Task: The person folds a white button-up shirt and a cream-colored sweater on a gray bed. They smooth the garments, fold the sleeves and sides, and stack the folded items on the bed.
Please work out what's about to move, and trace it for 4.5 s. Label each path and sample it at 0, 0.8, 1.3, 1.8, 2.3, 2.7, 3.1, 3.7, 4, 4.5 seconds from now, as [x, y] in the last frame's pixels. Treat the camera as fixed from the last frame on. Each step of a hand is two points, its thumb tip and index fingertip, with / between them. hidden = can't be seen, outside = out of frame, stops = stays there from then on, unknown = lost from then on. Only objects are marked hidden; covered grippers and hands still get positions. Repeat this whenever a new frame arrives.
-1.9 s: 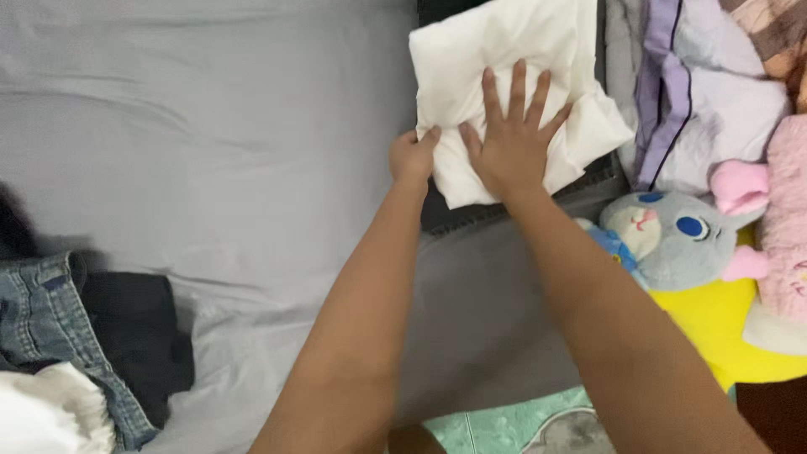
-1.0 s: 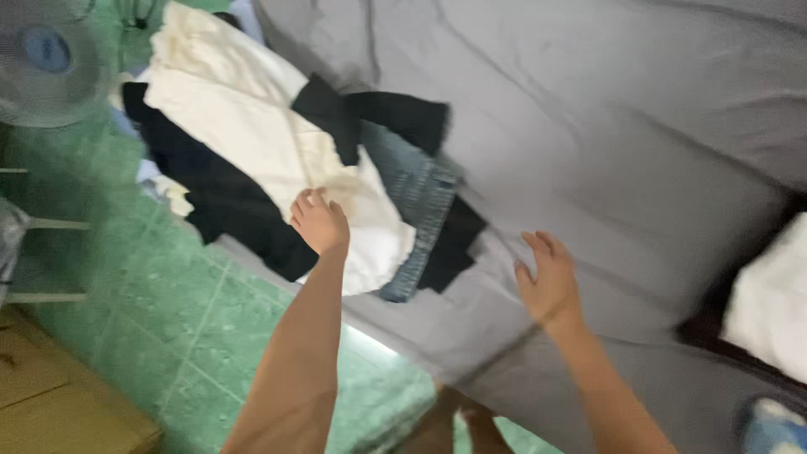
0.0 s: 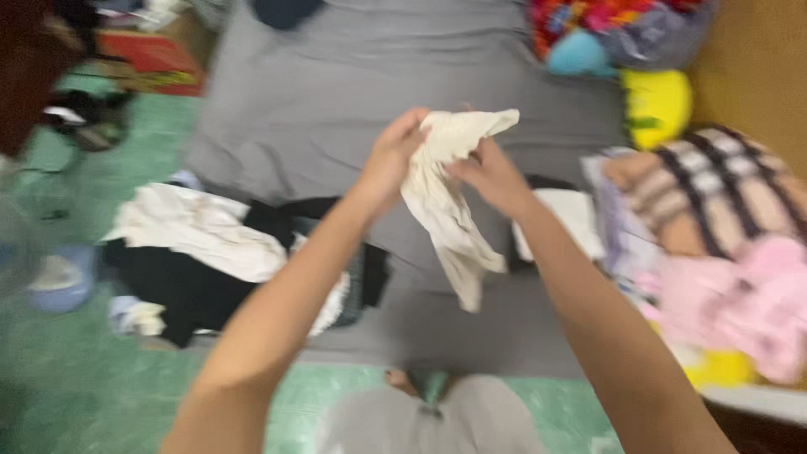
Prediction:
cream high-neck sweater with lace: [448, 195] [587, 147] [502, 182] [500, 178] [485, 219] [451, 221] [420, 202] [423, 203] stops
left hand: [422, 140]/[435, 132] [473, 159]/[479, 63] [348, 64]/[364, 57] [330, 122]/[335, 111] [369, 188]/[368, 203] [383, 158]/[378, 167] [399, 212]/[397, 194] [346, 242]/[339, 246] [310, 222]/[309, 224] [448, 175]/[448, 175]
right hand: [451, 173]/[453, 139] [660, 1]/[619, 1] [665, 89]/[681, 85] [665, 126]/[672, 124] [609, 198]/[609, 200] [518, 162]/[530, 167] [434, 205]/[434, 187] [447, 262]/[450, 247] [449, 266]/[449, 251] [450, 268]/[450, 251]

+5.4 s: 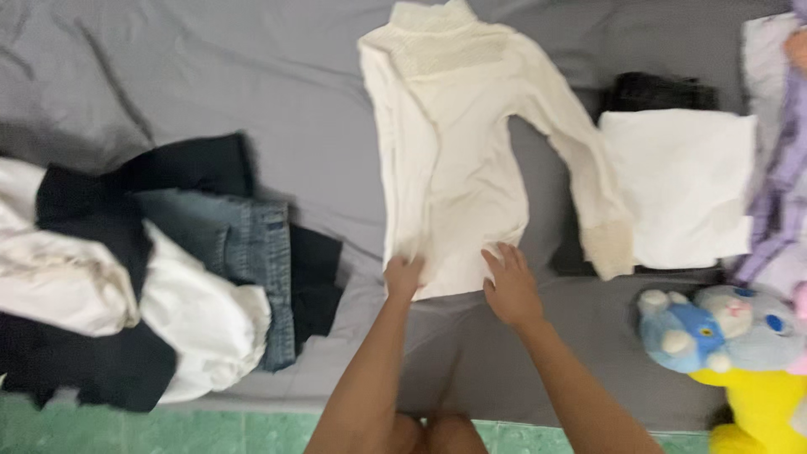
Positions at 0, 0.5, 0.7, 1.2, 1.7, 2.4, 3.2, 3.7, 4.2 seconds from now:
cream high-neck sweater with lace: [451, 154] [459, 174] [458, 156] [439, 168] [448, 156] [450, 172] [452, 189] [449, 179] [450, 235]
left hand: [422, 257]/[412, 260] [444, 245]/[444, 251] [482, 152]/[492, 161] [350, 139]/[344, 145] [479, 242]/[492, 232] [471, 266]/[462, 263] [429, 288]/[408, 286] [395, 297]/[384, 292] [403, 338]/[389, 344]
right hand: [492, 277]/[494, 248] [596, 202]/[612, 201] [511, 167]/[524, 158] [457, 193]/[460, 169] [516, 204]/[496, 211] [522, 264]/[533, 265] [522, 279]/[548, 271] [514, 296]/[520, 296] [516, 352]/[515, 351]

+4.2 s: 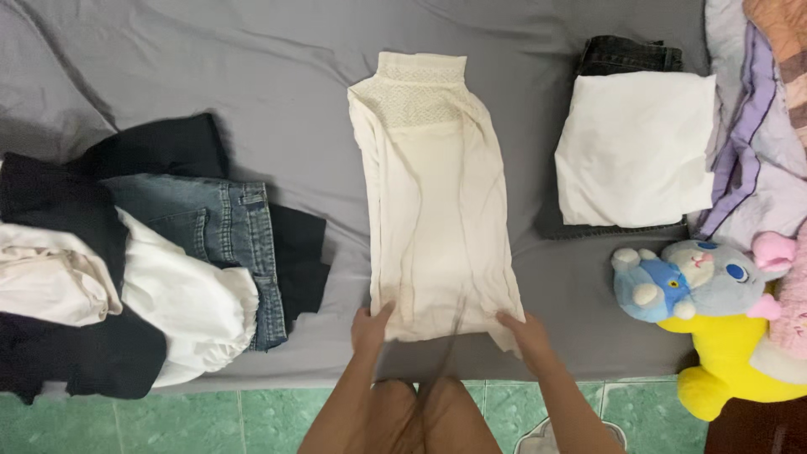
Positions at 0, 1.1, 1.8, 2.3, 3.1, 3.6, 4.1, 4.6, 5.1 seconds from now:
cream high-neck sweater with lace: [435, 202] [421, 138] [421, 219] [419, 135] [420, 132] [422, 143] [422, 122] [419, 132] [421, 137]
left hand: [392, 307]/[377, 312] [358, 153]/[337, 160] [353, 238]/[351, 221] [323, 104]/[327, 107] [443, 177]/[440, 178] [468, 180]/[465, 199] [432, 182]/[449, 190] [434, 176]/[442, 174] [456, 183]/[459, 183]
right hand: [502, 314]/[501, 313] [497, 139]/[499, 140] [514, 229]/[521, 212] [539, 90]/[529, 94] [476, 188]/[479, 192] [491, 187]/[482, 191] [460, 158]/[461, 174] [476, 180]/[483, 182] [475, 179]/[474, 178]

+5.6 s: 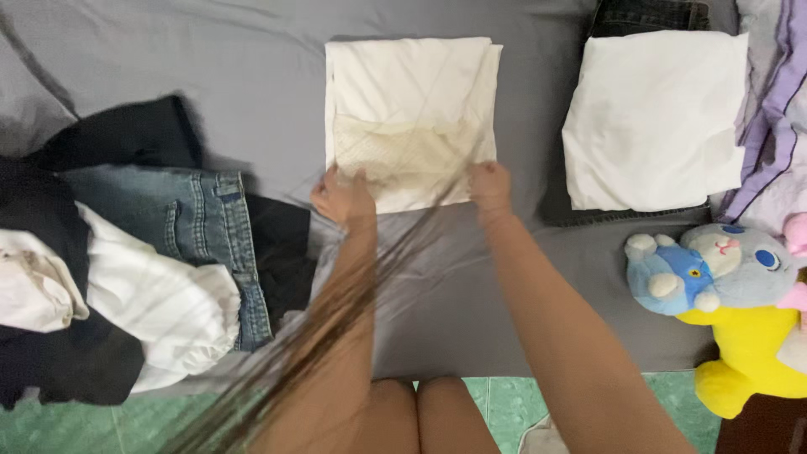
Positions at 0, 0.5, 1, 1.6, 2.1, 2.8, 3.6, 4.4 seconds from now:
cream high-neck sweater with lace: [411, 124] [417, 144] [423, 166] [409, 165] [419, 154] [737, 118] [681, 118] hidden
pale beige garment: [40, 280] [40, 280] [40, 280] [40, 280] [40, 280] hidden hidden outside
left hand: [361, 174]/[331, 169] [357, 191]/[330, 188] [371, 213]/[359, 210] [317, 174]/[324, 172] [368, 169]/[353, 172] [755, 49]/outside [642, 144]/[663, 97] [109, 291]/[61, 280]
right hand: [474, 165]/[470, 168] [487, 186]/[503, 184] [486, 210]/[492, 207] [514, 150]/[504, 150] [474, 156]/[479, 158] [692, 197]/[688, 194] [646, 148]/[684, 109] [369, 313]/[366, 271]

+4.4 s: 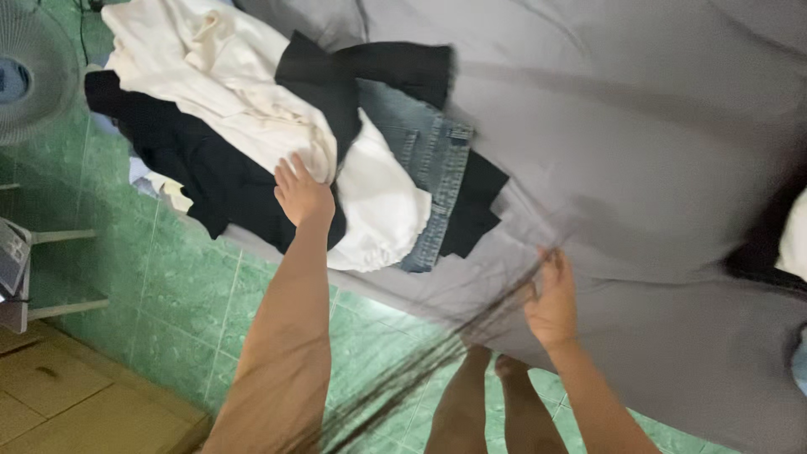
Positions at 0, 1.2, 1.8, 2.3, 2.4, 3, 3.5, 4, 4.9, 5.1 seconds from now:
pale beige garment: [227, 88] outside hidden hidden hidden hidden hidden hidden hidden hidden
left hand: [321, 181]/[298, 158] [680, 348]/[745, 366] unknown
right hand: [528, 282]/[542, 245] outside unknown

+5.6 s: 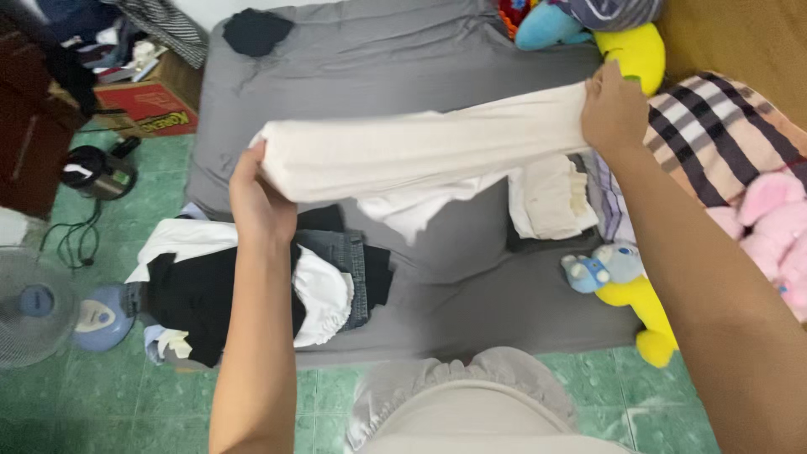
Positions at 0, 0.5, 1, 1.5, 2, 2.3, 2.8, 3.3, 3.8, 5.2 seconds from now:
pale beige garment: [422, 154] [413, 142] [450, 114] [455, 187] [533, 150] [544, 145] [463, 164] [425, 172] [431, 197] [491, 154]
left hand: [269, 145]/[295, 128] [379, 51]/[394, 51] [424, 42]/[431, 55] [369, 140]/[361, 136] [499, 237]/[508, 195] [463, 226]/[458, 206] [483, 109]/[482, 92] [421, 100]/[429, 110] [413, 122]/[427, 122] [466, 174]/[449, 174]
right hand: [583, 81]/[591, 80] [408, 224]/[409, 208] [469, 115]/[490, 94] [499, 78]/[469, 91] [558, 41]/[520, 76] [578, 18]/[566, 35] [488, 159]/[480, 151] [477, 136]/[476, 139] [474, 141]/[472, 147] [529, 57]/[540, 64]

